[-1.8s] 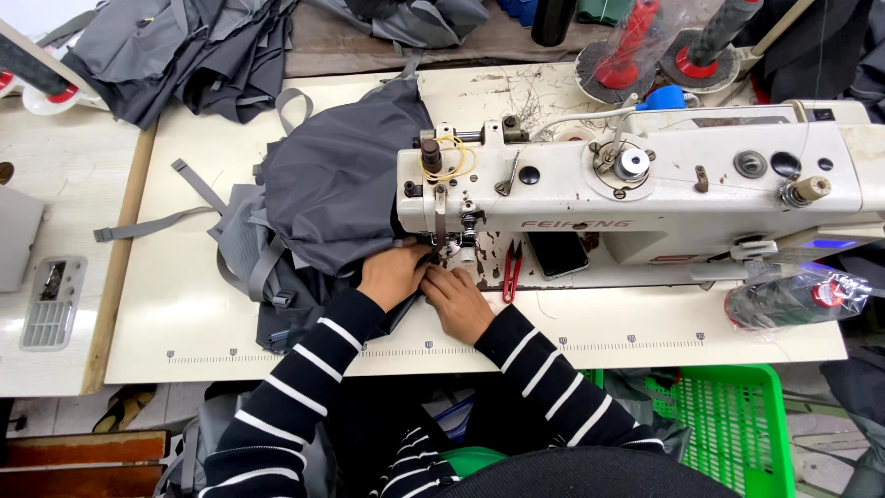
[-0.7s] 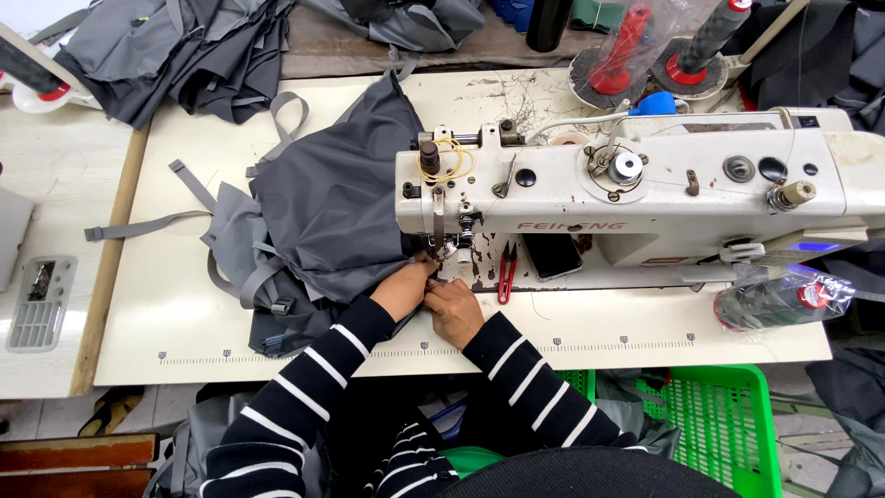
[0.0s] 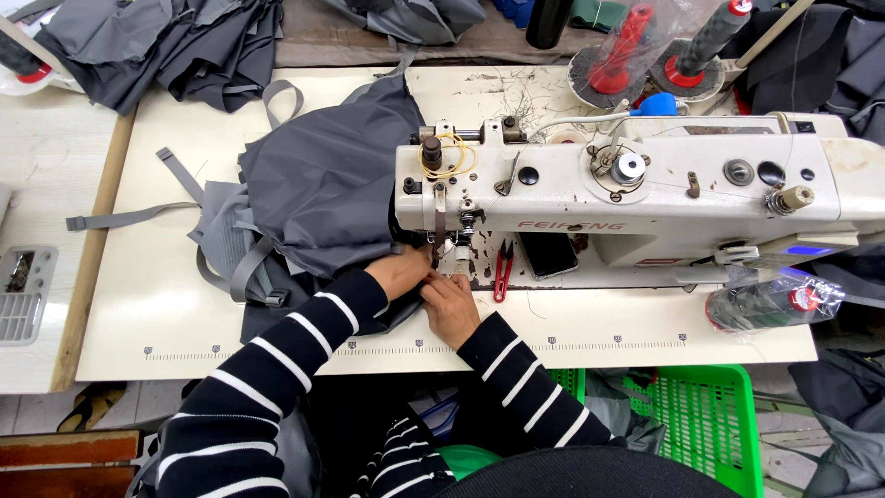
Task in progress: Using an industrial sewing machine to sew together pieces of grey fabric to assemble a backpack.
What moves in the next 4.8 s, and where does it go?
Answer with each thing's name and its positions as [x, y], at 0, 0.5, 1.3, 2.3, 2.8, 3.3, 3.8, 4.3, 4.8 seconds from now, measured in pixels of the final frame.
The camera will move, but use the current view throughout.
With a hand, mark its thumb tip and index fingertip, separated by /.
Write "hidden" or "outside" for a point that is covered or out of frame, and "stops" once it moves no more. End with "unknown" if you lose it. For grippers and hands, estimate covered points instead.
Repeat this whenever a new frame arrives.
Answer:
left hand: [420, 263]/[414, 270] [425, 251]/[414, 242] [435, 253]/[442, 238] [438, 272]/[444, 248] [427, 282]/[442, 258] [430, 276]/[438, 250] [435, 277]/[446, 261] [425, 262]/[423, 250] [442, 272]/[446, 256]
right hand: [423, 295]/[424, 300] [422, 305]/[423, 312] [423, 308]/[424, 310] [538, 293]/[534, 297] [650, 290]/[684, 267] [663, 294]/[688, 269] [666, 289]/[688, 263] [431, 298]/[426, 285] [441, 305]/[430, 293]

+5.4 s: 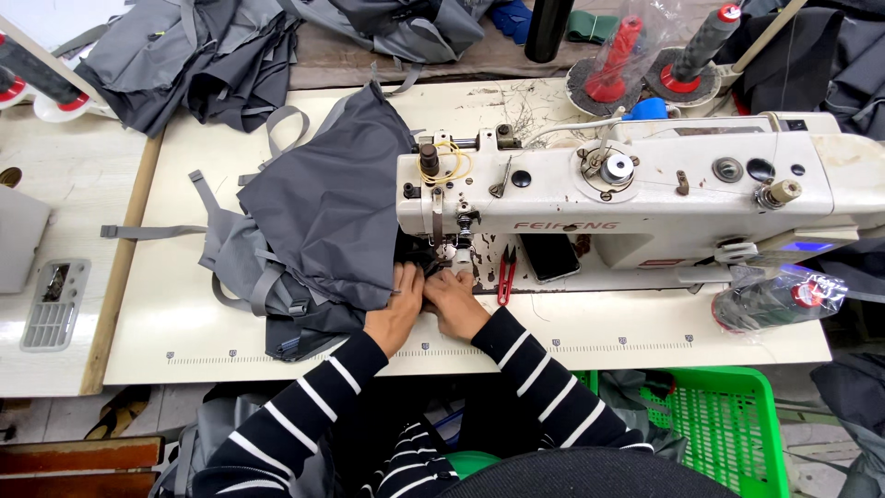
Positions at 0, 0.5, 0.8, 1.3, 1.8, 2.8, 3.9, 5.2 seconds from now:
left hand: [408, 282]/[409, 275] [413, 270]/[408, 268] [420, 262]/[422, 261] [432, 273]/[427, 258] [424, 268]/[428, 262] [416, 274]/[428, 269] [428, 273]/[435, 261] [440, 272]/[438, 267]
right hand: [433, 302]/[431, 301] [444, 265]/[443, 256] [440, 264]/[438, 256] [444, 264]/[437, 263] [418, 317]/[418, 296] [427, 306]/[428, 304] [446, 289]/[439, 293] [439, 297]/[438, 301]

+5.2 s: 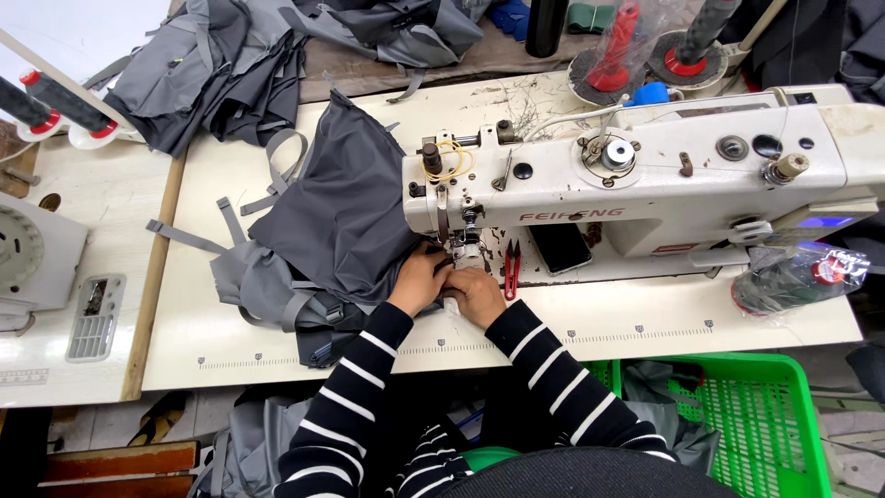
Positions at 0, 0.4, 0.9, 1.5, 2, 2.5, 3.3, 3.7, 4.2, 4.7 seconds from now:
grey fabric backpack with straps: [329, 235] [326, 236] [321, 246] [334, 245] [339, 248] [339, 265] [346, 258] stops
left hand: [450, 262]/[448, 258] [400, 344]/[399, 290] [391, 376]/[398, 346] [385, 353]/[376, 360] [370, 300]/[327, 293] [237, 340]/[254, 322] [431, 260]/[428, 252] [441, 276]/[443, 273] [443, 281]/[443, 251] [433, 259]/[443, 254]
right hand: [450, 287]/[449, 291] [435, 294]/[429, 289] [443, 305]/[432, 303] [429, 306]/[421, 291] [432, 357]/[424, 336] [438, 353]/[437, 355] [433, 297]/[433, 267] [423, 312]/[424, 291] [446, 295]/[441, 290] [445, 293]/[440, 282]

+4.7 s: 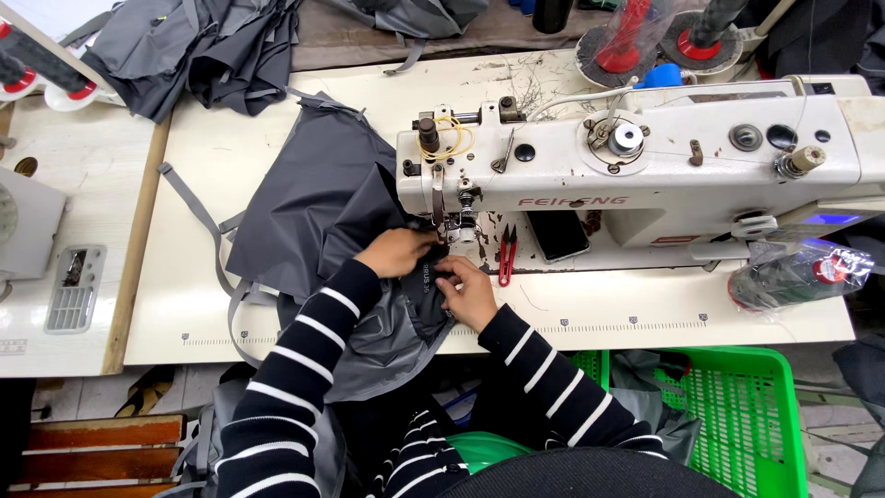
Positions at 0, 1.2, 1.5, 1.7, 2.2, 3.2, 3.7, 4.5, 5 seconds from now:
grey fabric backpack with straps: [339, 242] [336, 241] [335, 239] [334, 231] [335, 227] [334, 224] [331, 229] stops
left hand: [427, 245]/[438, 240] [422, 246]/[425, 232] [417, 239]/[419, 224] [421, 238]/[424, 228] [423, 245]/[428, 239] [436, 254]/[432, 249] [434, 251]/[431, 245] [438, 248]/[435, 248] [444, 243]/[439, 248]
right hand: [439, 281]/[435, 269] [453, 246]/[445, 236] [450, 248]/[446, 245] [450, 248]/[438, 240] [451, 247]/[437, 238] [430, 299]/[421, 296] [447, 305]/[422, 295] [448, 306]/[431, 294] [447, 304]/[426, 289]

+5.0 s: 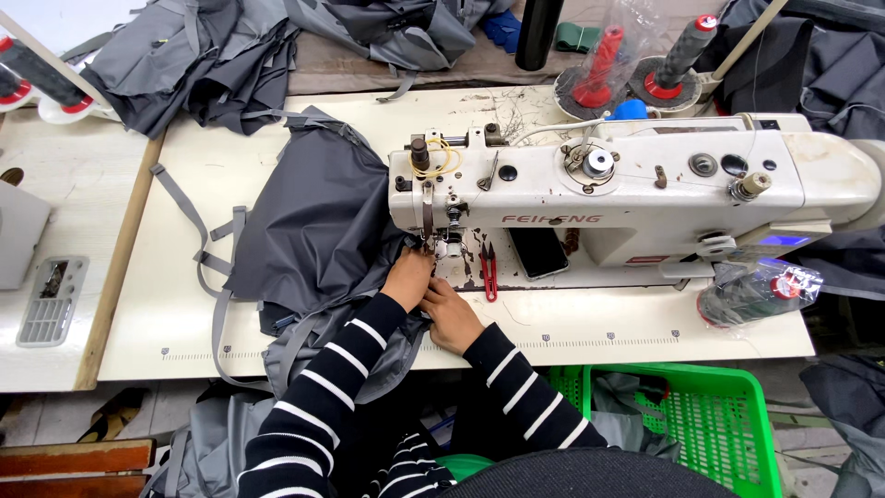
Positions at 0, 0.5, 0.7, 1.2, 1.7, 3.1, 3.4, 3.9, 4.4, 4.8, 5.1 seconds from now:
left hand: [433, 262]/[428, 267] [422, 274]/[422, 265] [428, 280]/[425, 281] [425, 273]/[427, 267] [412, 281]/[423, 274] [437, 271]/[425, 272] [421, 277]/[420, 281] [425, 268]/[422, 265] [424, 274]/[425, 270] [399, 319]/[390, 287] [401, 332]/[407, 281]
right hand: [436, 320]/[415, 306] [440, 327]/[419, 309] [418, 336]/[429, 323] [413, 328]/[426, 315] [417, 329]/[430, 315] [627, 270]/[629, 260] [620, 279]/[628, 270] [623, 278]/[629, 275] [617, 273]/[620, 269] [450, 337]/[442, 323] [403, 385]/[406, 352]

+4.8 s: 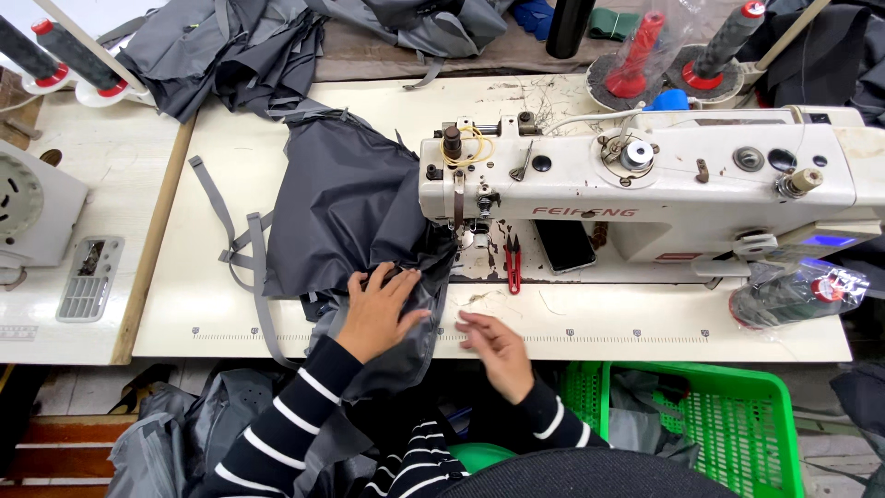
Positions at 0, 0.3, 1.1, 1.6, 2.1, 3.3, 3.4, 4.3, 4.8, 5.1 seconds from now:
left hand: [428, 309]/[420, 276] [430, 322]/[437, 271] [426, 325]/[422, 309] [412, 271]/[421, 252] [420, 277]/[431, 257] [435, 268]/[441, 255] [436, 266]/[441, 257] [446, 269]/[445, 268] [447, 265]/[446, 262] [445, 261]/[445, 255]
right hand: [479, 329]/[472, 315] [432, 375]/[434, 343] [391, 422]/[385, 404] [446, 312]/[447, 313] [451, 300]/[456, 305] [457, 287]/[446, 266] [472, 310]/[447, 278] [460, 290]/[448, 288] [465, 288]/[451, 288] [465, 283]/[454, 281]

